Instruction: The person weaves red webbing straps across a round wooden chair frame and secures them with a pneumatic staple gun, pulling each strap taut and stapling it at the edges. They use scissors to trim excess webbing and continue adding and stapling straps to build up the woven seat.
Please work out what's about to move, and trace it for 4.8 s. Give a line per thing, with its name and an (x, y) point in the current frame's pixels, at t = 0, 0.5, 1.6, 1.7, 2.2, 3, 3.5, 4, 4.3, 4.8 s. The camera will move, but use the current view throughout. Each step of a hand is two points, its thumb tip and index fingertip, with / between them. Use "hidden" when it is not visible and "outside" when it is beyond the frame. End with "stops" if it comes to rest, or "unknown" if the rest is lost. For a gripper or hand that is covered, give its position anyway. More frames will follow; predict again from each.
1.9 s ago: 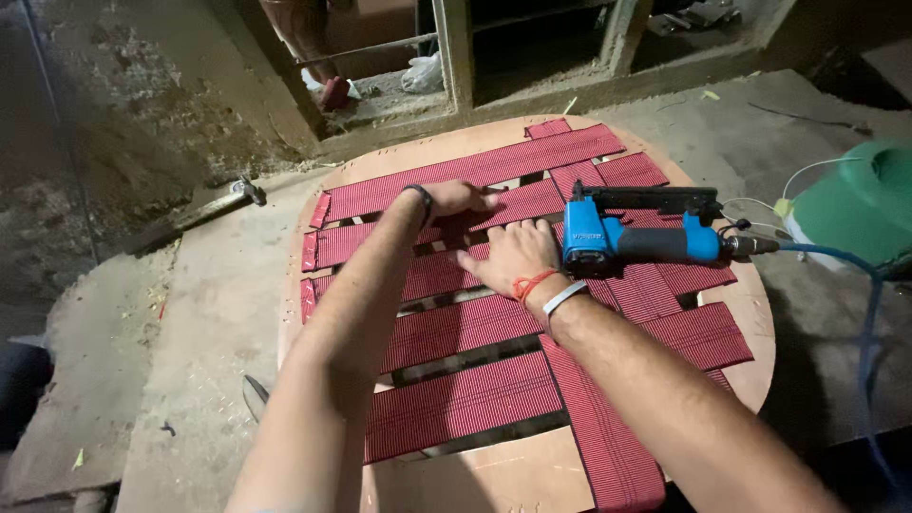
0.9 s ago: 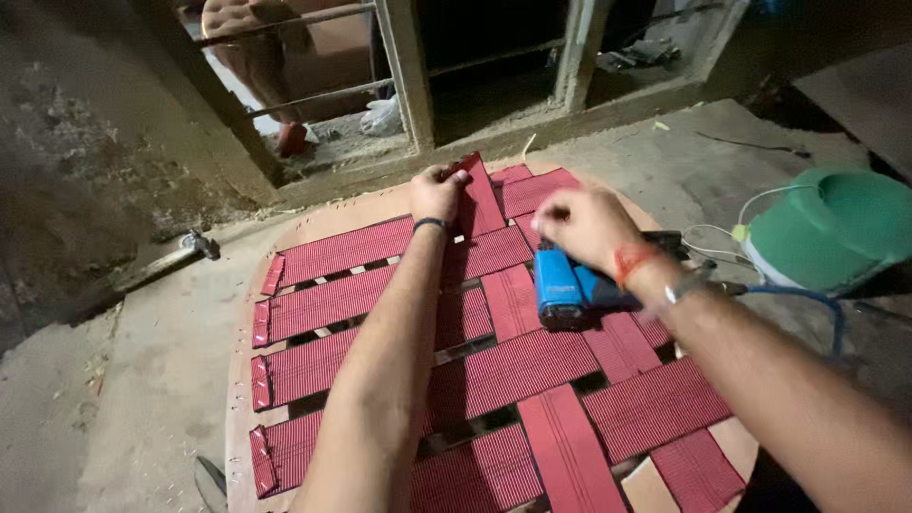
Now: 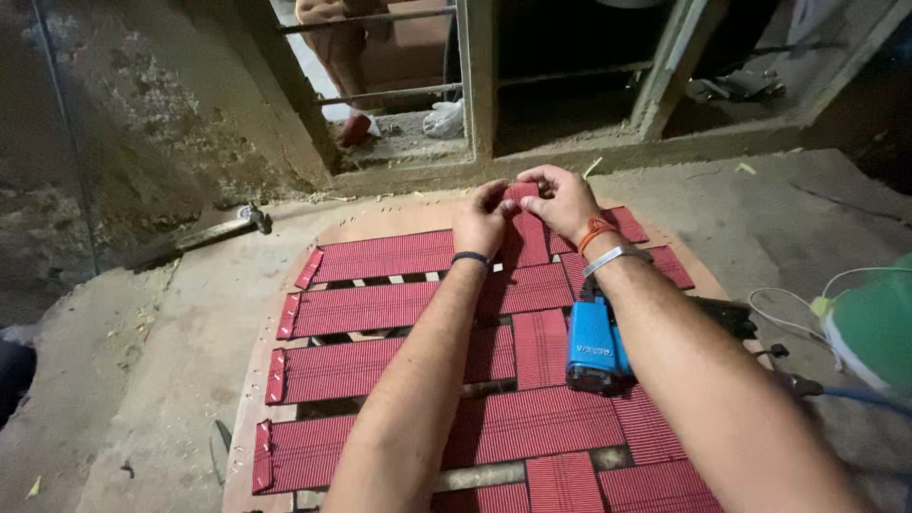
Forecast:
blue pneumatic staple gun: (598, 346) (598, 346) (580, 205) (571, 194) (553, 193) (528, 192) (551, 232) (618, 313) stops
red webbing strap: (540, 346) (542, 350) (551, 344) (553, 347) (554, 347) (555, 348) (555, 348) (555, 348) (555, 348) (523, 407)
left hand: (511, 202)/(503, 183) (513, 202)/(504, 199) (515, 201)/(508, 198) (517, 202)/(511, 198) (500, 197)/(501, 190) (458, 191)/(458, 173) (460, 188)/(461, 172) (498, 280)/(486, 231) (491, 411)/(471, 388) (517, 331)/(534, 358)
right hand: (521, 199)/(518, 175) (525, 196)/(528, 186) (579, 218)/(584, 225) (567, 202)/(572, 205) (552, 199)/(562, 207) (525, 208)/(537, 213) (576, 263)/(570, 222) outside/(623, 469) (584, 508)/(583, 457) (562, 451)/(569, 383)

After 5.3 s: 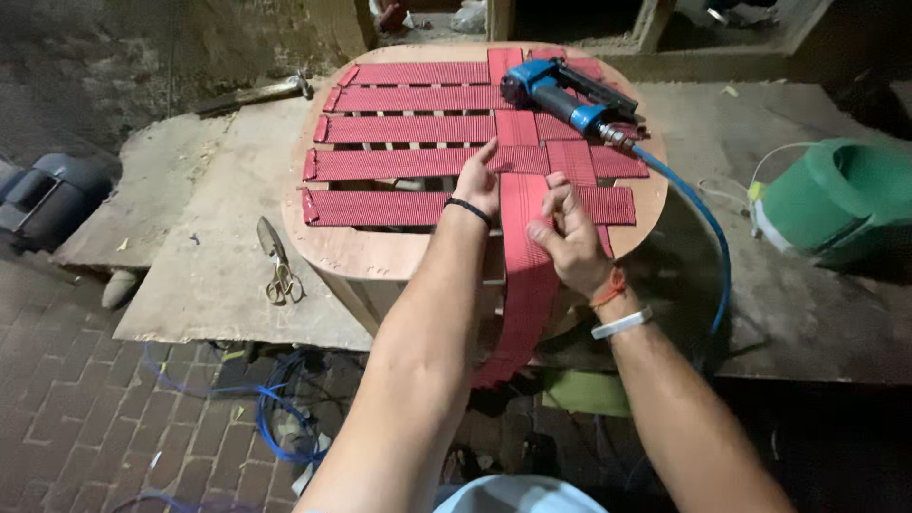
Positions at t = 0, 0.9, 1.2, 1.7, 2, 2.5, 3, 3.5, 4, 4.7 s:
blue pneumatic staple gun: (563, 95) (563, 95) (563, 95) (563, 95) (563, 95) (563, 95) (563, 95) (527, 104) (629, 268) (586, 290)
red webbing strap: (524, 214) (541, 232) (543, 235) (501, 189) (517, 201) (506, 223) (508, 215) (515, 215) (520, 205) (522, 202)
left hand: (498, 130)/(532, 139) (542, 148)/(539, 166) (543, 149)/(544, 161) (514, 212)/(525, 219) (548, 243)/(557, 255) (522, 288)/(530, 309) (530, 291)/(536, 296) (546, 301)/(551, 300) (553, 292)/(557, 292) (560, 288)/(571, 286)
right hand: (536, 231)/(551, 221) (555, 296)/(552, 187) (560, 294)/(553, 191) (546, 258)/(543, 200) (552, 259)/(539, 201) (536, 282)/(534, 202) (569, 185)/(579, 142) (521, 140)/(550, 89) (611, 279)/(624, 283) (569, 290)/(580, 294)

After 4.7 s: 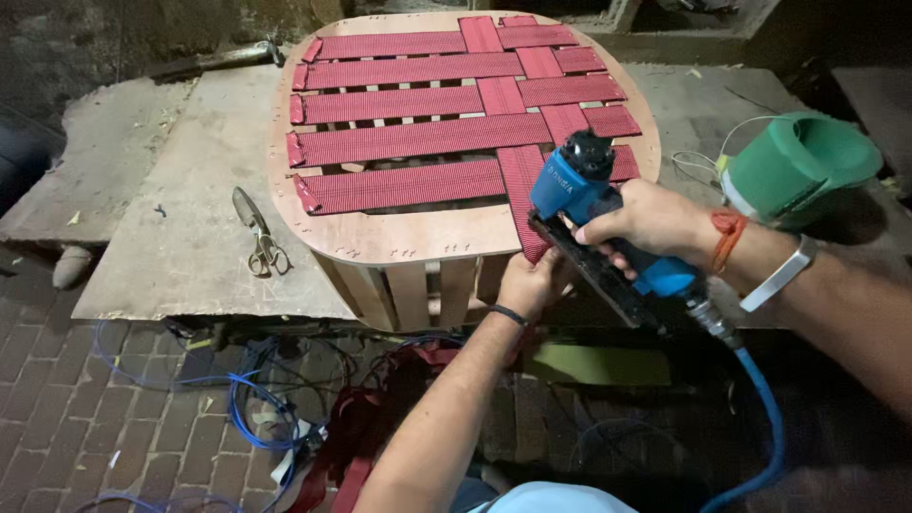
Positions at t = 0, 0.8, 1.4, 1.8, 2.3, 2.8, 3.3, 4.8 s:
blue pneumatic staple gun: (606, 228) (569, 120) (549, 94) (536, 95) (531, 111) stops
brass-handled scissors: (259, 235) (259, 235) (259, 235) (259, 235) (248, 220) (250, 214) (264, 95) (526, 215)
red webbing strap: (519, 164) (518, 173) (489, 163) (489, 163) (489, 163) (489, 163) (489, 163) (466, 160)
left hand: (556, 248)/(565, 247) (554, 247)/(567, 257) (422, 212)/(411, 208) (375, 178)/(375, 176) (276, 232)/(245, 229) (267, 226)/(269, 229) (301, 146)/(312, 167) (445, 238)/(455, 244)
right hand: (579, 237)/(589, 241) (582, 160)/(570, 105) (532, 139)/(522, 93) (508, 159)/(515, 94) (401, 224)/(412, 174) (405, 220)/(416, 175) (426, 204)/(418, 196) (557, 257)/(582, 231)

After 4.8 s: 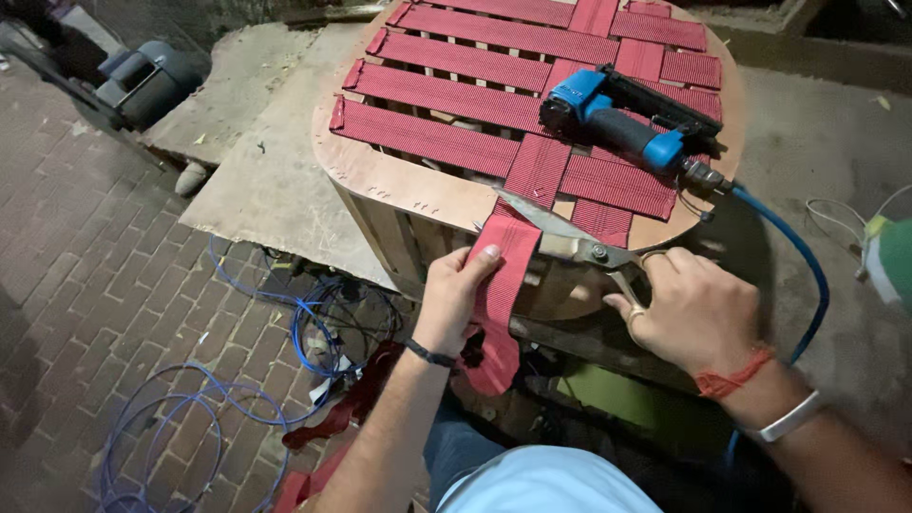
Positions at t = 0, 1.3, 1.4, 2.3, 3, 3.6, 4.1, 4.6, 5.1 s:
brass-handled scissors: (587, 248) (673, 51) (659, 54) (658, 61) stops
red webbing strap: (539, 168) (568, 88) stops
red webbing strap: hidden (485, 246) (485, 240) (496, 224) (469, 250) (475, 263) (462, 246) (509, 267) (492, 260)
left hand: (491, 249)/(502, 256) (535, 169)/(512, 171) (527, 163)/(508, 171) (494, 166)/(493, 155) (445, 178)/(448, 162) (447, 198)/(454, 192) (516, 131)/(502, 139) (554, 189)/(550, 195) (525, 143)/(514, 136)
right hand: (612, 303)/(651, 283) (680, 96)/(714, 83) (678, 102)/(692, 82) (539, 219)/(546, 192) (478, 238)/(481, 210) (504, 241)/(515, 221) (489, 178)/(508, 170) (533, 156)/(511, 166) (511, 215)/(518, 209)

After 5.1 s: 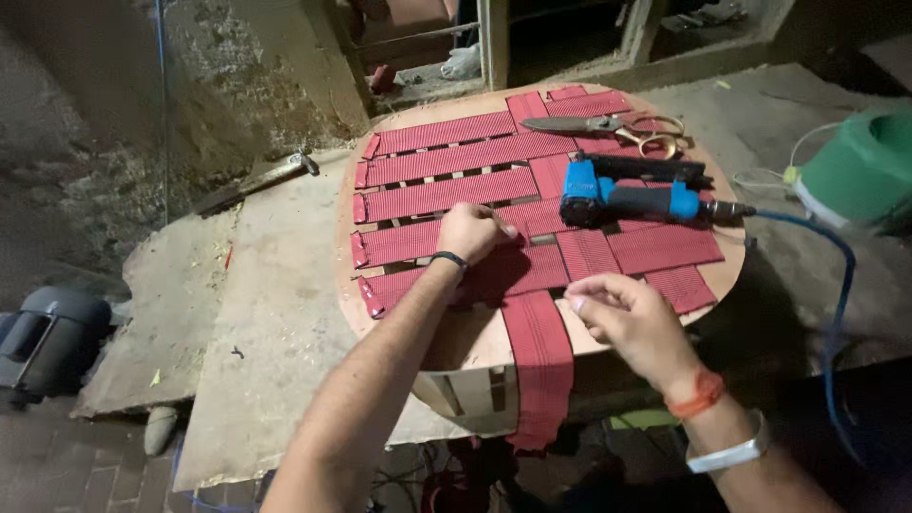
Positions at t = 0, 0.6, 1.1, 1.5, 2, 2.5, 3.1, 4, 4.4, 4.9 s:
red webbing strap: (539, 342) (528, 352) (566, 367) (567, 361) (530, 279) (530, 281) (527, 292) (531, 291) (527, 286) (526, 285)
left hand: (516, 228)/(500, 226) (463, 175)/(469, 177) (496, 196)/(490, 204) (518, 203)/(502, 205) (496, 112)/(489, 113) (501, 141)/(484, 158) (490, 160)/(486, 175) (493, 154)/(488, 173) (502, 145)/(493, 151) (505, 110)/(508, 109)
right hand: (575, 300)/(565, 290) (464, 258)/(485, 225) (466, 246)/(507, 240) (482, 224)/(501, 221) (468, 206)/(494, 161) (468, 193)/(499, 186) (454, 174)/(493, 173) (476, 169)/(494, 171) (503, 151)/(504, 156) (498, 158)/(507, 135)

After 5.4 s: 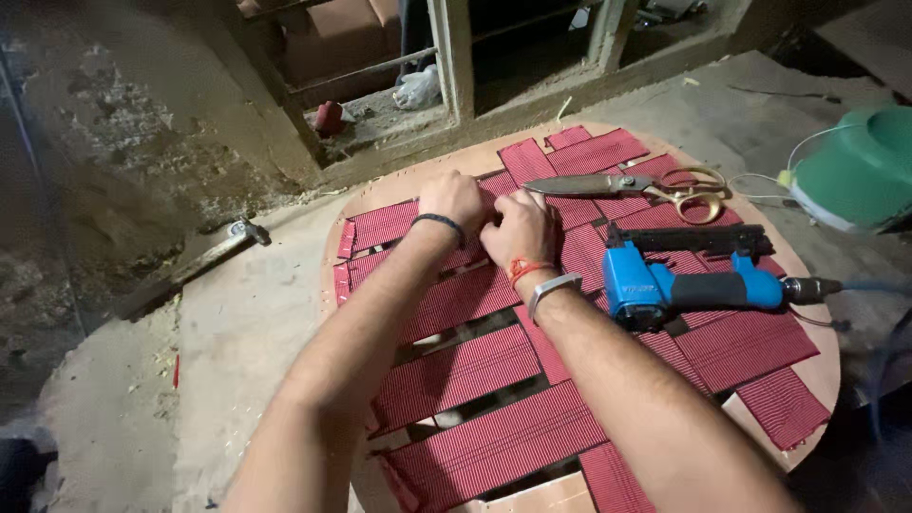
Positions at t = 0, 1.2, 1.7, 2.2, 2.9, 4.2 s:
blue pneumatic staple gun: (690, 281) (690, 281) (690, 281) (690, 281) (690, 281) (757, 243)
red webbing strap: (544, 345) (542, 345) (563, 349) (565, 353) (567, 349) (557, 325)
left hand: (480, 203)/(466, 201) (469, 144)/(460, 151) (460, 150)/(446, 147) (472, 157)/(462, 159) (468, 166)/(465, 164) (563, 362)/(553, 316)
right hand: (492, 219)/(496, 216) (487, 221)/(503, 182) (494, 162)/(490, 143) (485, 158)/(480, 149) (626, 244)/(644, 241) (719, 225)/(696, 225)

